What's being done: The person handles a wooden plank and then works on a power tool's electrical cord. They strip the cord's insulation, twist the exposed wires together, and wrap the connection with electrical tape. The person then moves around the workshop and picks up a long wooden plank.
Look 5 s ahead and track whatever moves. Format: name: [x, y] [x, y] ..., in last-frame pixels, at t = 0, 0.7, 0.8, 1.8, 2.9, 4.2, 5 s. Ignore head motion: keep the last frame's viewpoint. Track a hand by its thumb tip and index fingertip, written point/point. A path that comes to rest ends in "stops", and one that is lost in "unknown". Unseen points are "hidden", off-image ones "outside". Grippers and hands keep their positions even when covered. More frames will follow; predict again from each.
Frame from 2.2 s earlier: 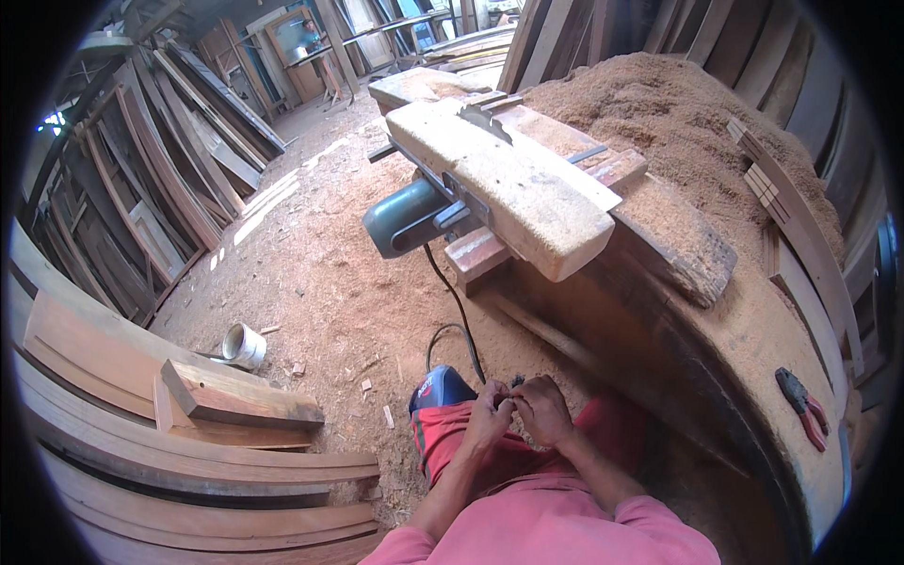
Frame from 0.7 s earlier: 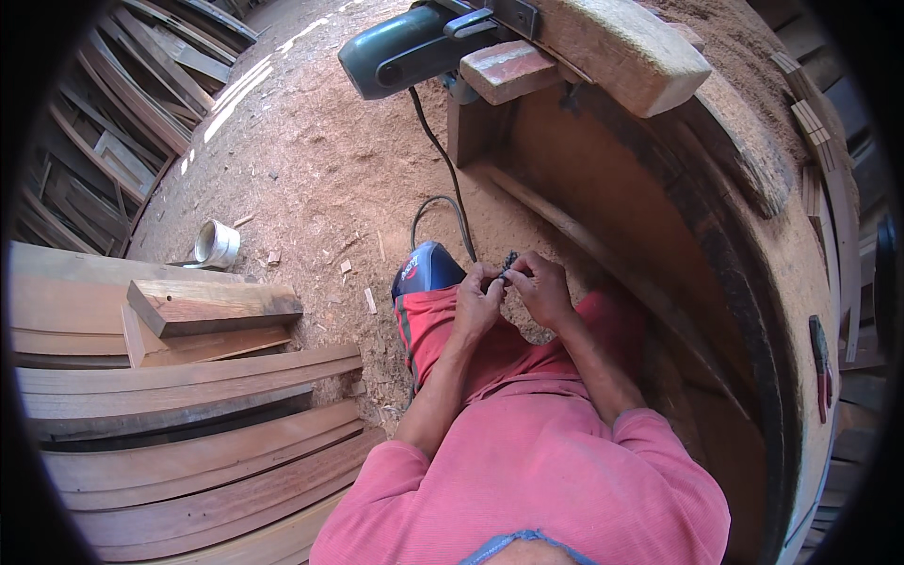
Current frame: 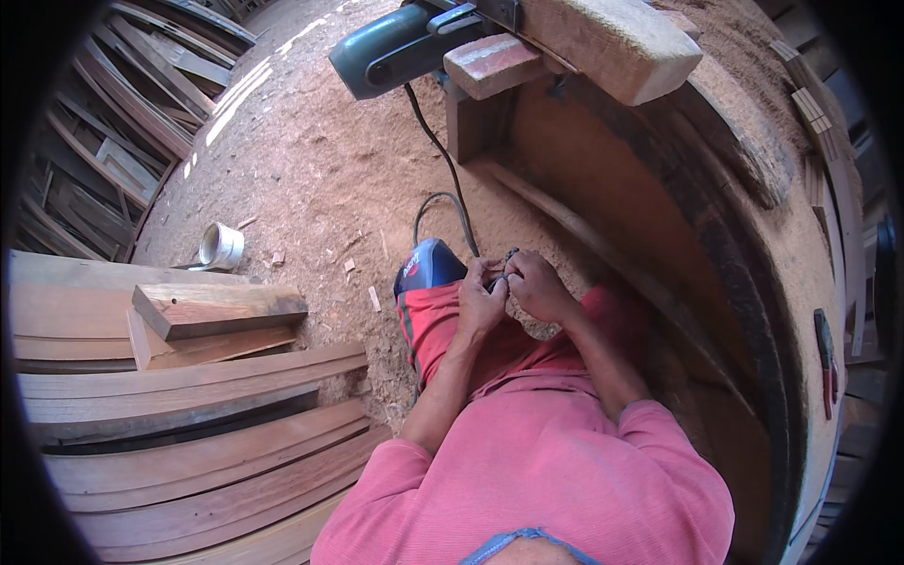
small black electrical plug with wire stub: [503, 268] [500, 275] [501, 278] [506, 285] [511, 277] [518, 293] [515, 289]
left hand: [504, 277]/[500, 268] [502, 274]/[504, 272] [503, 274]/[506, 274] [512, 282]/[512, 278] stops
right hand: [514, 276]/[515, 274] [517, 270]/[516, 267] [516, 279]/[515, 279] [525, 277]/[525, 276] [520, 278]/[525, 278] [533, 275]/[537, 283] [529, 282]/[523, 280]

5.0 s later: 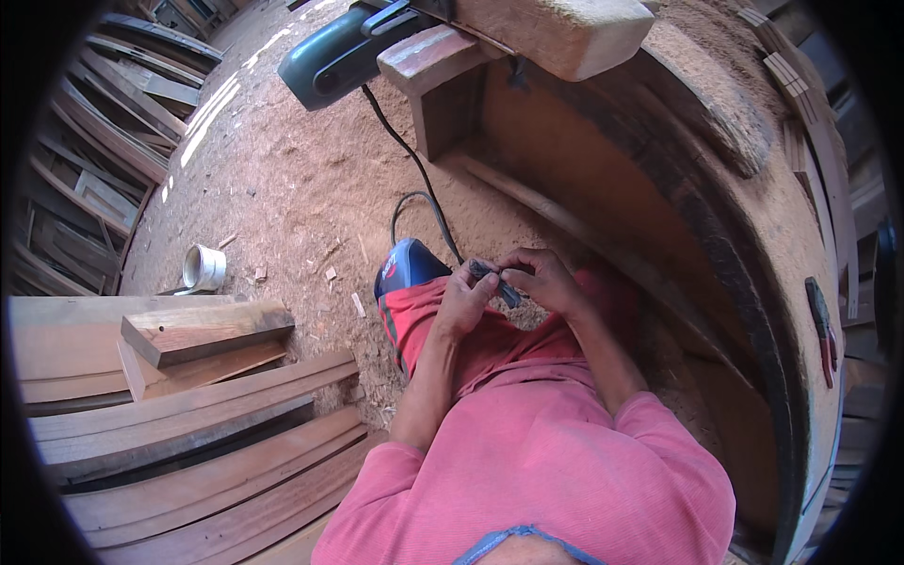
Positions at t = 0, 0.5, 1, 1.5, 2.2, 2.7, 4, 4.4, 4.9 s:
small black electrical plug with wire stub: [494, 282] [494, 283] [495, 288] [498, 282] [499, 281] [520, 286] [496, 273] [501, 277] [515, 249]
left hand: [495, 275]/[494, 273] [496, 274]/[493, 270] [503, 279]/[499, 278] [501, 278]/[501, 273] [497, 272]/[498, 268] [517, 295]/[515, 270] [502, 281]/[501, 279] [504, 288]/[503, 283] [510, 269]/[518, 266]
right hand: [507, 274]/[501, 272] [511, 273]/[518, 277] [509, 273]/[512, 273] [512, 272]/[507, 265] [513, 276]/[517, 276] [521, 272]/[523, 286] [510, 288]/[515, 282] [513, 288]/[518, 287] [529, 270]/[529, 279]

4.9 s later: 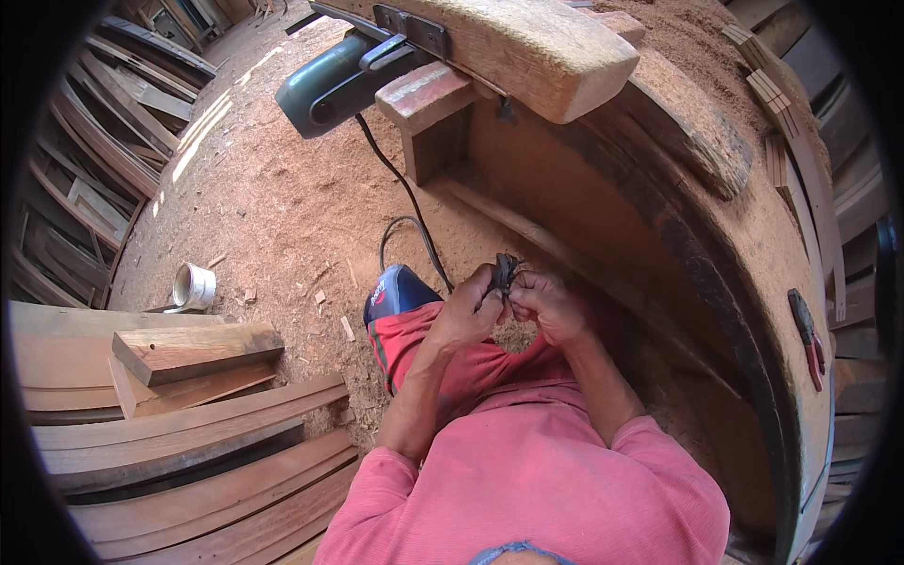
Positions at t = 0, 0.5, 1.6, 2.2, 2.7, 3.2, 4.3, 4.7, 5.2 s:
small black electrical plug with wire stub: [503, 274] [496, 277] [469, 298] [505, 230] [487, 292] [493, 378] [660, 434] outside hidden
left hand: [498, 293]/[505, 290] [497, 297]/[500, 283] [477, 314]/[476, 305] [513, 245]/[521, 242] [498, 299]/[494, 294] [499, 382]/[487, 366] [662, 466]/[674, 393] outside/[770, 555] unknown
right hand: [516, 294]/[517, 302] [513, 296]/[516, 304] [499, 309]/[498, 317] [765, 257]/[770, 244] [682, 282]/[722, 223] [684, 303]/[718, 230] [742, 522]/[702, 505] outside outside

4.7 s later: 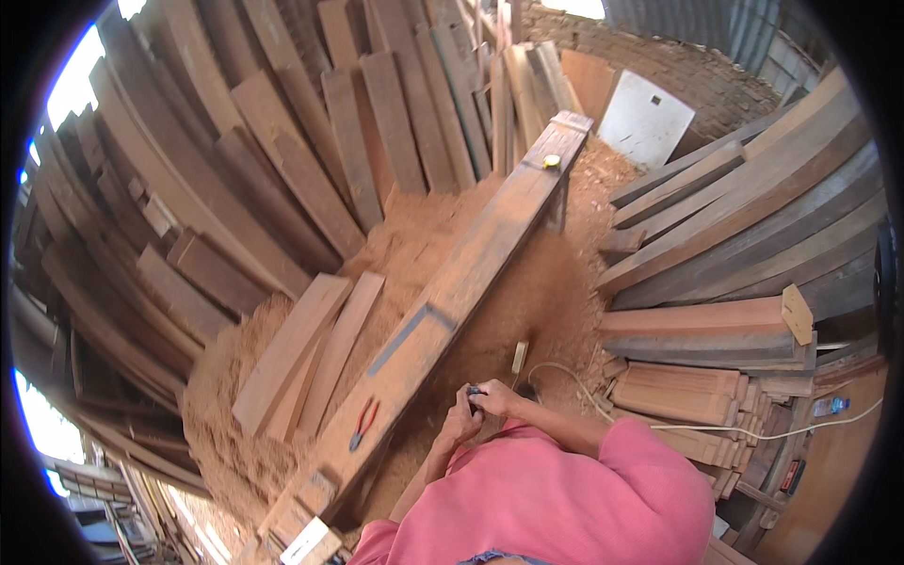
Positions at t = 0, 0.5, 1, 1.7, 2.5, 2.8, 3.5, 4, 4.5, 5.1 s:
small black electrical plug with wire stub: [473, 394] [513, 318] [506, 270] [518, 249] [627, 160] [651, 150] [703, 176] [708, 190] hidden hidden
left hand: [478, 411]/[463, 387] [506, 328]/[502, 327] [495, 275]/[494, 273] [511, 251]/[507, 255] [623, 164]/[622, 167] [648, 149]/[645, 153] [702, 176]/[701, 178] [705, 190]/[706, 193] [706, 192]/[711, 195] [707, 199]/[712, 198]
right hand: [470, 398]/[470, 399] [528, 358]/[526, 356] [574, 298]/[575, 304] [582, 245]/[581, 253] [737, 132]/[748, 132] [747, 153]/[760, 151] [741, 151]/[746, 164] [738, 143]/[744, 157] stops

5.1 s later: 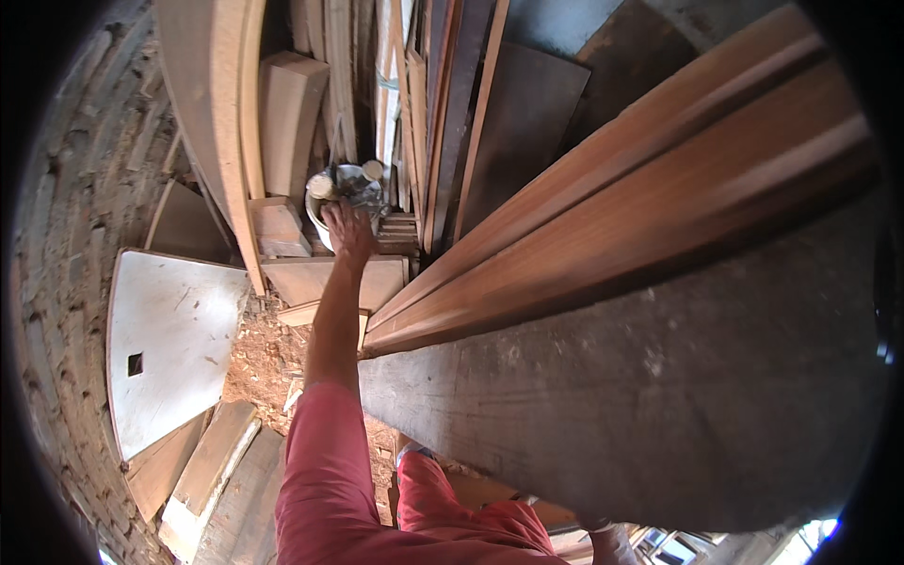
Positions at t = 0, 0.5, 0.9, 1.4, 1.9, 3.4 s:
left hand: [369, 236]/[356, 210] [378, 431]/[356, 415] [410, 463]/[403, 452] [530, 450]/[520, 443] [571, 441]/[564, 436] [663, 478]/[663, 472]
right hand: [612, 493]/[621, 452] [584, 465]/[605, 449] [541, 531]/[537, 521] [551, 507]/[545, 503] [590, 507]/[585, 503] [640, 498]/[637, 494]

